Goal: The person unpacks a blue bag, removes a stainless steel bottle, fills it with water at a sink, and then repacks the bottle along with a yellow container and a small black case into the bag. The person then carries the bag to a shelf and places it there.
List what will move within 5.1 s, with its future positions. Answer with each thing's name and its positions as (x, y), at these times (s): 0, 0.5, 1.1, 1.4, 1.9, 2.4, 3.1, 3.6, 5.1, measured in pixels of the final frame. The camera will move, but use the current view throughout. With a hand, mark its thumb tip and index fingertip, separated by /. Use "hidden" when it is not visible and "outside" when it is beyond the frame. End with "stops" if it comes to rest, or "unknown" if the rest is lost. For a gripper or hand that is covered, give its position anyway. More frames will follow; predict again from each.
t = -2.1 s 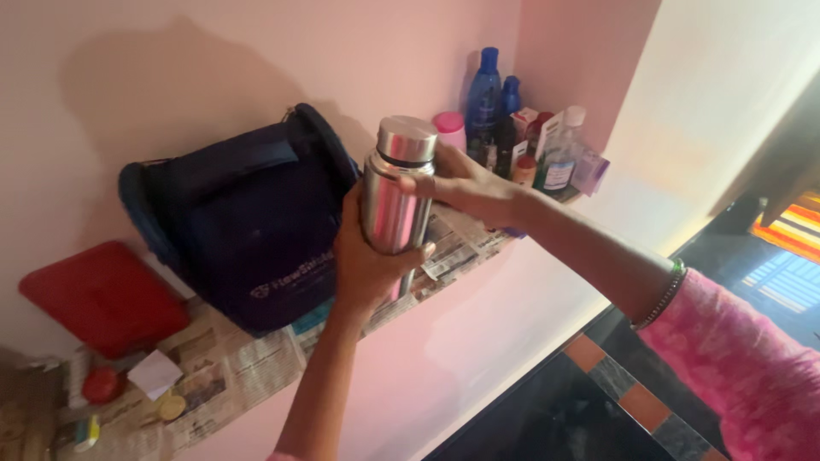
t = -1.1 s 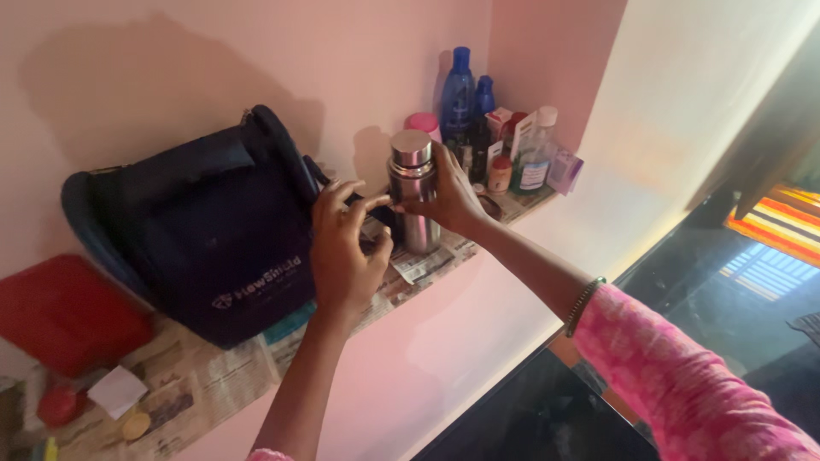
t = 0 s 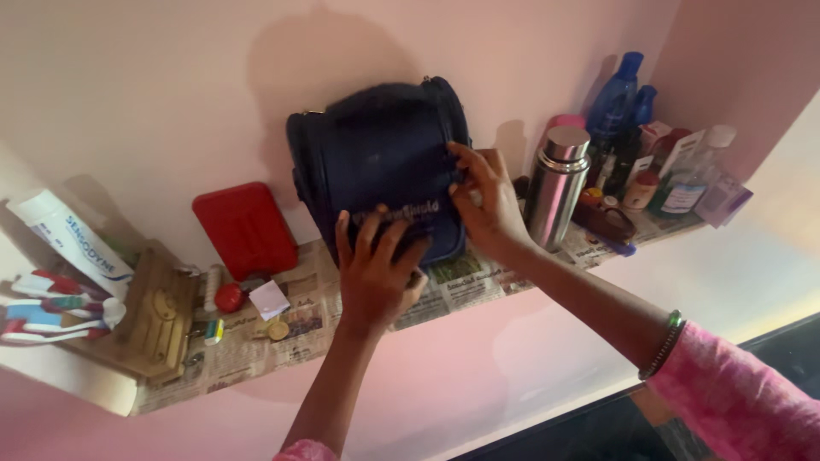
navy blue lunch bag: (382, 179) (391, 176) (389, 162) (398, 166) (393, 167) (399, 163) (361, 183) (386, 182) (386, 182)
round yellow container base: hidden (374, 230) (374, 230) (366, 226) (363, 205) (407, 187) (415, 190) (380, 227) (376, 239)
round yellow lid: hidden (374, 218) (374, 218) (366, 214) (369, 197) (407, 185) (391, 207) (379, 224) (393, 237)
left hand: (417, 261)/(425, 237) (345, 91)/(346, 47) (355, 141)/(328, 26) (335, 134)/(343, 72) (328, 147)/(339, 77) (334, 136)/(343, 83) (306, 188)/(279, 171) (219, 231)/(219, 216) (357, 230)/(394, 202)
right hand: (456, 187)/(452, 142) (413, 259)/(392, 243) (421, 272)/(401, 256) (382, 251)/(380, 203) (368, 215)/(384, 194) (473, 156)/(395, 167) (520, 177)/(396, 177) (454, 182)/(372, 206) (403, 251)/(406, 244)

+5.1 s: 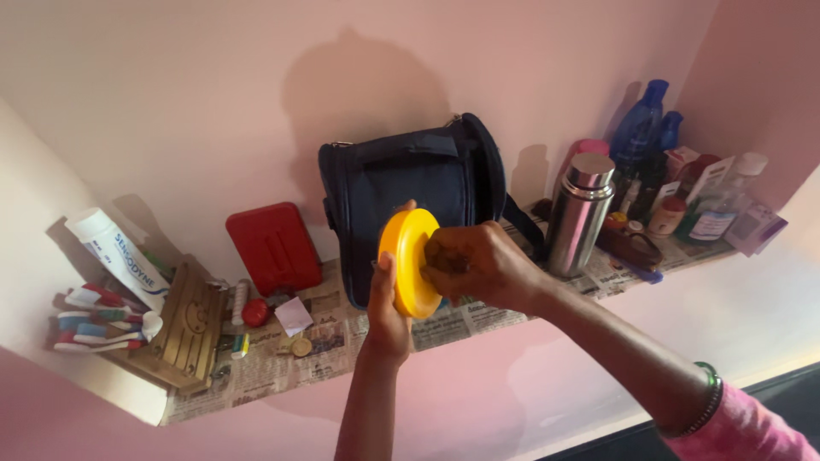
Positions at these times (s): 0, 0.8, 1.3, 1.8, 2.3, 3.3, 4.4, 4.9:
round yellow container base: (401, 264) (412, 271) (430, 271) (426, 274) (427, 273) (286, 365) (302, 332) (302, 332)
round yellow lid: (418, 262) (511, 228) (442, 269) (440, 271) (441, 271) (283, 358) (299, 323) (299, 323)
left hand: (383, 254)/(418, 226) (362, 242)/(427, 230) (402, 245)/(448, 242) (434, 266)/(452, 257) (446, 285)/(444, 245) (273, 330)/(284, 311) (363, 249)/(351, 233) (396, 150)/(363, 83)
right hand: (426, 276)/(429, 268) (532, 220)/(498, 215) (461, 277)/(456, 268) (451, 283)/(457, 274) (444, 286)/(458, 275) (351, 377)/(329, 341) (356, 352)/(358, 336) (432, 260)/(419, 246)

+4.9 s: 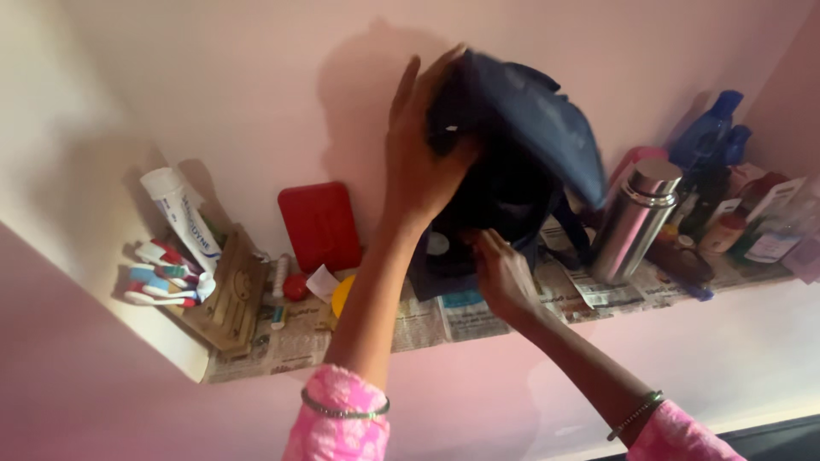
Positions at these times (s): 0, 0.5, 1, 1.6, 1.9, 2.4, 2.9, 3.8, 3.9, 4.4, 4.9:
navy blue lunch bag: (491, 192) (486, 197) (481, 196) (463, 196) (471, 198) (479, 218) (479, 200) stops
square black container base: (448, 256) (450, 268) (451, 253) (524, 207) (653, 160) (630, 120) (439, 250) (444, 297) (442, 297) (434, 313) (425, 307)
black lid with white valve: (442, 243) (446, 259) (446, 242) (579, 203) (751, 130) (733, 89) (472, 234) (482, 281) (480, 281) (540, 237) (558, 233)
left hand: (468, 134)/(453, 61) (437, 144)/(447, 49) (423, 148)/(438, 54) (420, 150)/(431, 56) (424, 151)/(432, 62) (399, 154)/(415, 121) (411, 236)/(443, 221) (424, 291)/(453, 274) (423, 291)/(453, 276) (390, 306)/(430, 280) (383, 300)/(428, 270)
right hand: (478, 251)/(465, 236) (449, 271)/(443, 247) (448, 264)/(449, 230) (583, 199)/(569, 167) (733, 170)/(663, 129) (728, 115)/(647, 93) (476, 239)/(473, 197) (482, 338)/(451, 245) (483, 336)/(449, 245) (571, 239)/(519, 164) (626, 189)/(539, 164)

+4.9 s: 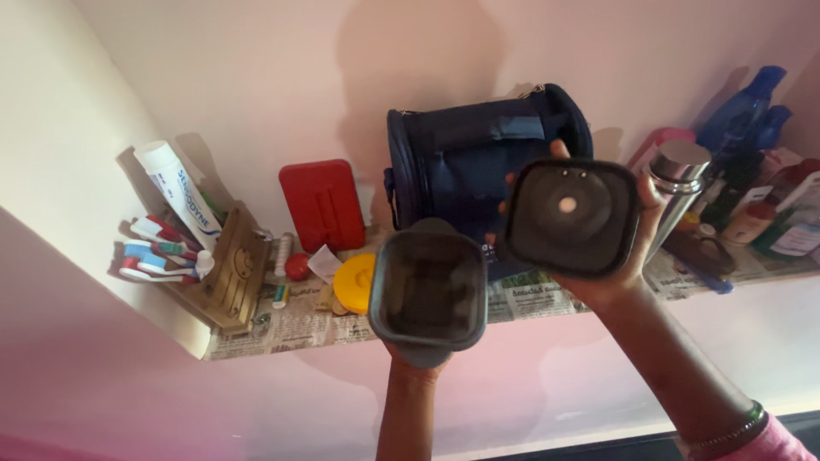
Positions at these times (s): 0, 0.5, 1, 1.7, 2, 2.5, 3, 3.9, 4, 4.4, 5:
square black container base: (428, 291) (454, 290) (451, 287) (411, 284) (358, 290) (352, 277) (350, 268) stops
black lid with white valve: (571, 218) (501, 278) (492, 273) (425, 254) (356, 252) (340, 256) stops
left hand: (384, 282)/(432, 253) (435, 284)/(465, 272) (429, 276)/(459, 260) (368, 280)/(402, 245) (313, 292)/(345, 249) (314, 275)/(308, 260) (395, 251)/(397, 228) (405, 241)/(399, 179) (406, 209)/(380, 153) (432, 109)/(405, 60) (422, 46)/(422, 114)
right hand: (650, 171)/(554, 142) (485, 351)/(479, 228) (474, 347)/(469, 229) (430, 325)/(409, 254) (377, 322)/(349, 267) (359, 293)/(332, 271) (433, 259)/(413, 238) (573, 140)/(542, 128) (600, 103)/(548, 96) (626, 63)/(585, 39) (468, 242)/(464, 239)

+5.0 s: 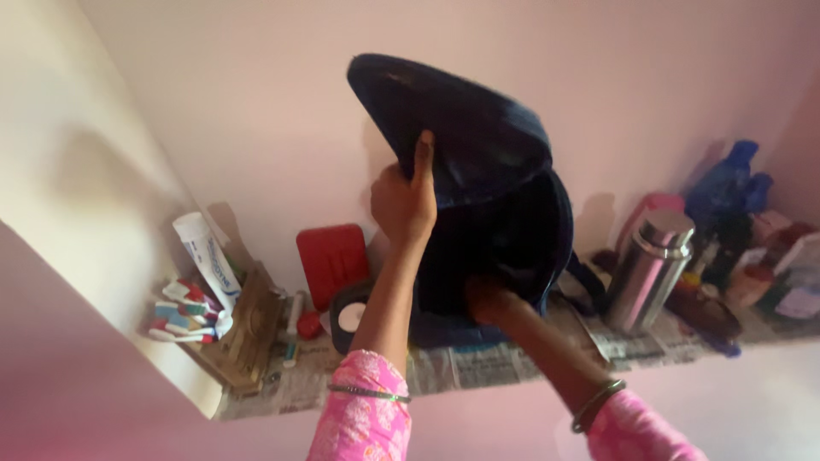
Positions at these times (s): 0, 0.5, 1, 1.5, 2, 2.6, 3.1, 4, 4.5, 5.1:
navy blue lunch bag: (487, 243) (485, 244) (480, 245) (482, 249) (485, 251) (485, 249) (500, 234) (562, 191) outside outside
steel fork: hidden (463, 270) (522, 252) (537, 255) (551, 353) outside stops
left hand: (426, 134)/(428, 187) (420, 132)/(423, 186) (418, 133)/(421, 185) (412, 136)/(416, 191) (413, 140)/(415, 196) (414, 147)/(418, 194) (411, 151)/(409, 152) outside (531, 251)/(564, 194) outside
right hand: (476, 299)/(472, 296) (475, 277)/(464, 259) (548, 245)/(544, 224) (535, 277)/(530, 265) (559, 356)/(550, 357) (540, 285)/(573, 250) (560, 245)/(557, 248) (678, 206)/(650, 205) outside unknown

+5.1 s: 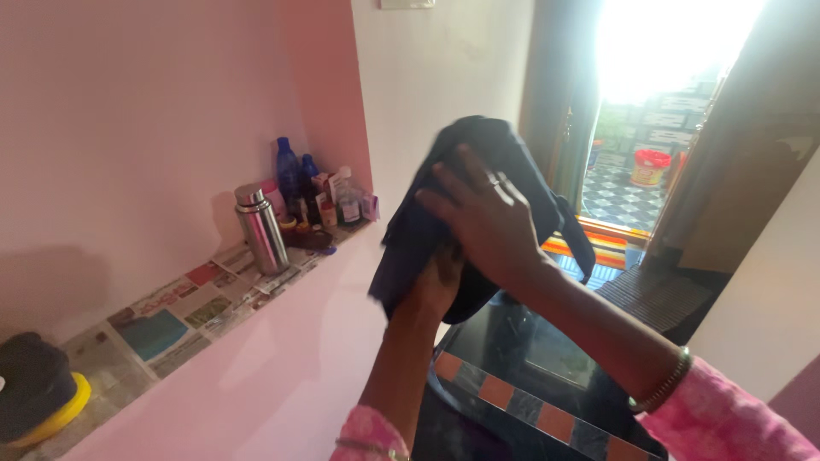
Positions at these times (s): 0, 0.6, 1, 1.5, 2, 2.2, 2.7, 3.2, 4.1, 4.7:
navy blue lunch bag: (461, 218) (428, 224) (419, 231) (420, 231) (416, 235) (420, 249) (440, 251) (436, 263) (431, 233) (427, 219)
left hand: (437, 236)/(435, 228) (446, 224)/(426, 201) (463, 286)/(433, 239) (457, 260)/(436, 224) (419, 247)/(408, 233) (390, 238)/(407, 232) (391, 240)/(408, 224) (392, 264)/(411, 259) (381, 265)/(386, 265) (381, 241)/(382, 248)
right hand: (451, 214)/(428, 195) (477, 236)/(506, 142) (469, 213)/(461, 158) (461, 208)/(452, 160) (439, 215)/(417, 163) (433, 214)/(409, 185) (437, 274)/(437, 267) (430, 253)/(425, 246) (415, 243)/(416, 246) (429, 196)/(432, 169)

